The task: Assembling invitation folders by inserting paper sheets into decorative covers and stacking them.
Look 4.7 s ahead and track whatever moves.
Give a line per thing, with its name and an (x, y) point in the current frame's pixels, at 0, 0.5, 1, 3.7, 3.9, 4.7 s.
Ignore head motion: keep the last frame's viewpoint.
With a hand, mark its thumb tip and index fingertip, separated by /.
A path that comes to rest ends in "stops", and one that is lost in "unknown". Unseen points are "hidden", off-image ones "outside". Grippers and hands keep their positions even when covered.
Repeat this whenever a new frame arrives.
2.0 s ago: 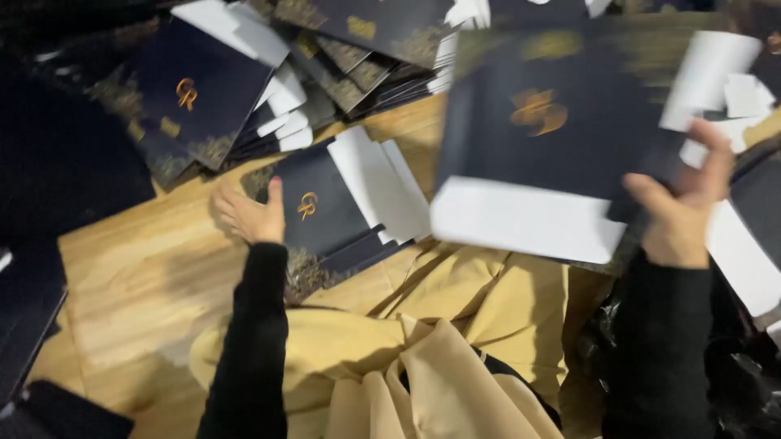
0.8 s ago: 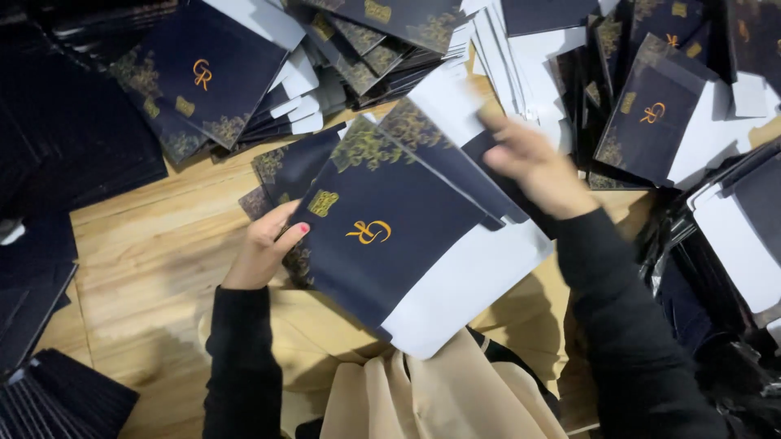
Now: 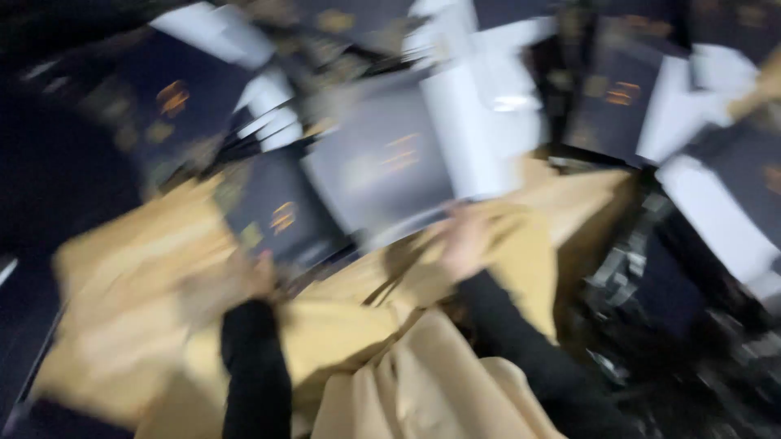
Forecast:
navy envelope with gold monogram: (409, 152) (292, 194) (292, 194) hidden hidden hidden
right hand: (445, 213)/(453, 218) (697, 142)/(705, 135) (751, 187)/outside (679, 243)/(726, 207) (686, 248)/(732, 213) (731, 232)/(733, 210)

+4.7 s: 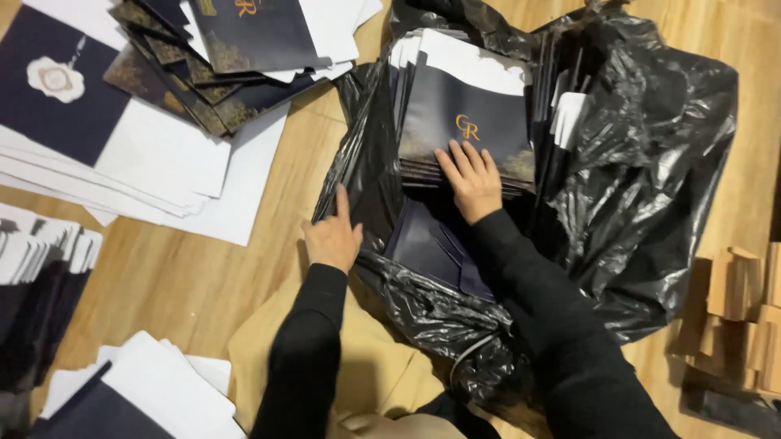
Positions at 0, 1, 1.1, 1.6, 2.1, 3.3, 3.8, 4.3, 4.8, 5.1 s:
stack of navy monogrammed envelopes: (466, 116) (183, 286) (180, 304) outside outside outside stops
left hand: (359, 227)/(338, 188) (250, 319)/(249, 291) (201, 367)/(206, 345) outside outside outside outside outside outside outside
right hand: (452, 167)/(437, 151) (258, 352)/(207, 338) outside/(197, 435) outside/(148, 387) (179, 426)/(186, 402) outside outside outside outside outside

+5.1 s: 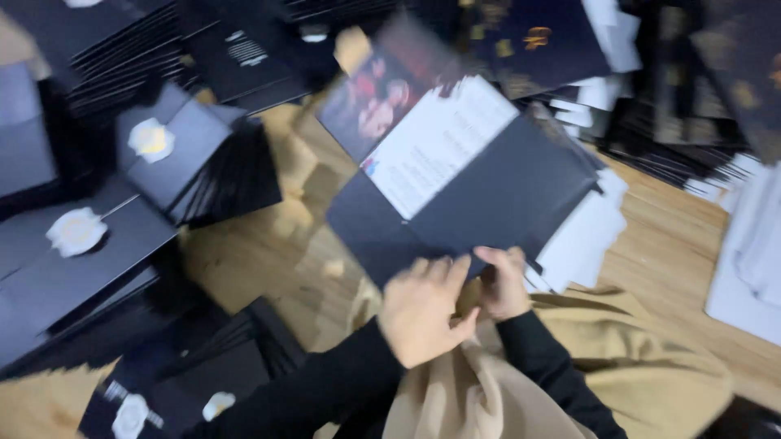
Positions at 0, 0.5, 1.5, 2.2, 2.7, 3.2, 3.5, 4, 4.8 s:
stack of dark folders with white seals: (461, 189) (626, 279) outside (752, 294) (719, 283) stops
dark folder with white seal: hidden hidden outside (735, 304) (715, 316) outside (660, 285) (627, 313) (509, 292)
navy envelope with gold monogram: hidden hidden (548, 203) (553, 205) (544, 185) (530, 238) (479, 259) (476, 286) (408, 274)
left hand: (461, 300)/(456, 245) (510, 255)/(530, 225) (557, 238)/(570, 210) (545, 224)/(581, 235) (551, 220)/(563, 208) (526, 272)/(540, 267) (511, 312)/(519, 299) (502, 325)/(514, 313) (478, 303)/(459, 290)
right hand: (478, 252)/(478, 234) (661, 319)/(652, 306) outside (758, 322)/outside (745, 344)/(771, 368) outside (736, 305)/outside (702, 335)/(732, 306) (570, 301)/(578, 277)

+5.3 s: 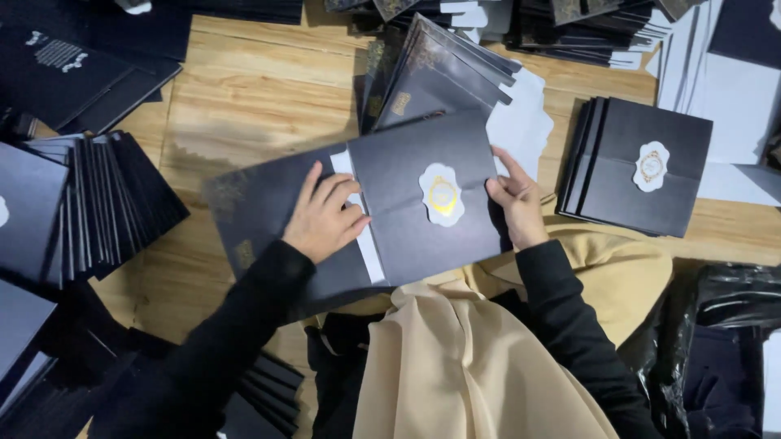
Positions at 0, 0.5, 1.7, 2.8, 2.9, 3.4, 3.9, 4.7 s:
dark folder with white seal: (430, 198) (421, 205) (442, 180) (459, 176) (459, 184) (477, 156) (476, 170) (464, 190)
navy envelope with gold monogram: (299, 234) (291, 233) (326, 239) (350, 237) (352, 236) (357, 230) (351, 238) (347, 244)
left hand: (372, 215)/(348, 214) (339, 163)/(324, 143) (363, 236)/(367, 200) (410, 229)/(403, 217) (412, 231)/(405, 223) (413, 221)/(402, 218) (407, 233)/(392, 223) (407, 243)/(395, 234)
right hand: (492, 182)/(498, 155) (480, 189)/(486, 164) (491, 160)/(497, 127) (506, 154)/(507, 135) (504, 160)/(505, 140) (535, 140)/(541, 115) (534, 156)/(541, 133) (519, 169)/(522, 147)

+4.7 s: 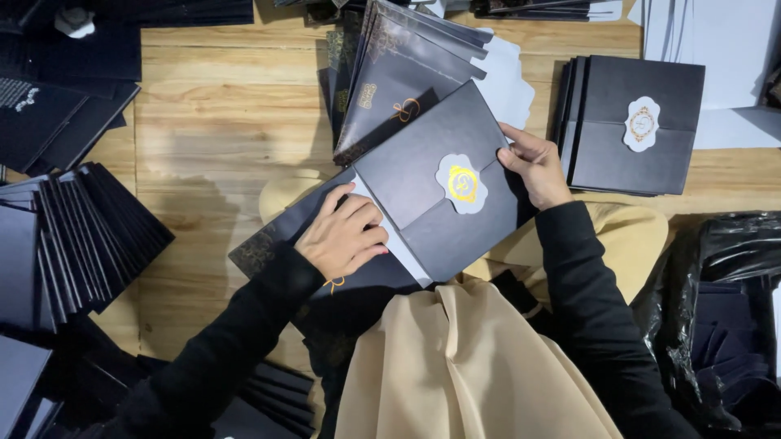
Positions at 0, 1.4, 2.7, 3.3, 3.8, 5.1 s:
dark folder with white seal: (445, 180) (427, 213) hidden hidden hidden hidden
navy envelope with gold monogram: (327, 259) (338, 253) outside outside stops
navy envelope with gold monogram: (422, 98) (422, 98) (422, 98) (422, 98) (497, 70) outside
dark folder with white seal: (639, 124) (639, 124) (639, 124) (636, 124) (675, 105) (589, 120)
left hand: (388, 249)/(376, 240) (414, 247)/(402, 240) (348, 93)/(321, 33) (434, 166)/(471, 146) (448, 121)/(454, 116) (437, 120)/(470, 121)
right hand: (499, 152)/(500, 128) (459, 202)/(469, 175) (405, 34)/(399, 36) (654, 134)/(697, 142) (716, 120)/(714, 124) (635, 124)/(658, 138)

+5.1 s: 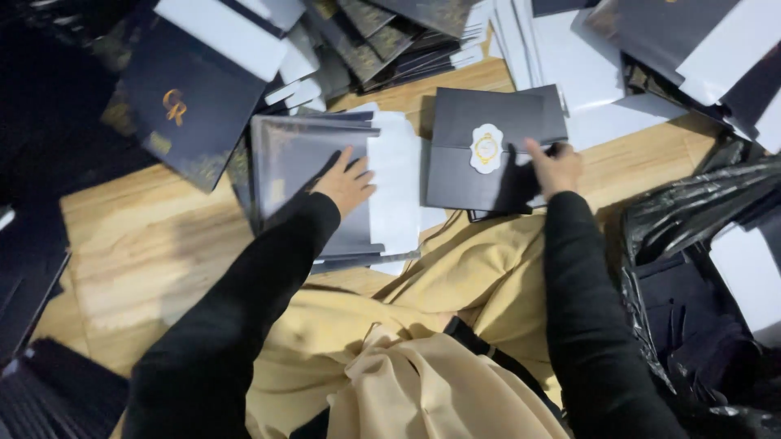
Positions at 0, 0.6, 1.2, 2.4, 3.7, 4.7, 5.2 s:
dark folder with white seal: (486, 149) (478, 151) (574, 116) (380, 320) hidden hidden hidden
navy envelope with gold monogram: (339, 193) (330, 200) (325, 171) (281, 367) (242, 184) (176, 61) (176, 61)
dark folder with white seal: hidden hidden hidden (498, 168) (498, 168) (499, 147) (494, 147)
left hand: (339, 200)/(371, 190) (334, 217)/(367, 193) (338, 178)/(335, 182) (338, 314)/(324, 328) (211, 223)/(183, 201) (451, 185)/(433, 173) (444, 188)/(431, 170)
right hand: (527, 141)/(554, 145) (510, 145)/(532, 150) (602, 153)/(626, 138) (432, 270)/(433, 222) (305, 246)/(313, 249) (528, 150)/(558, 147) (513, 144)/(539, 147)

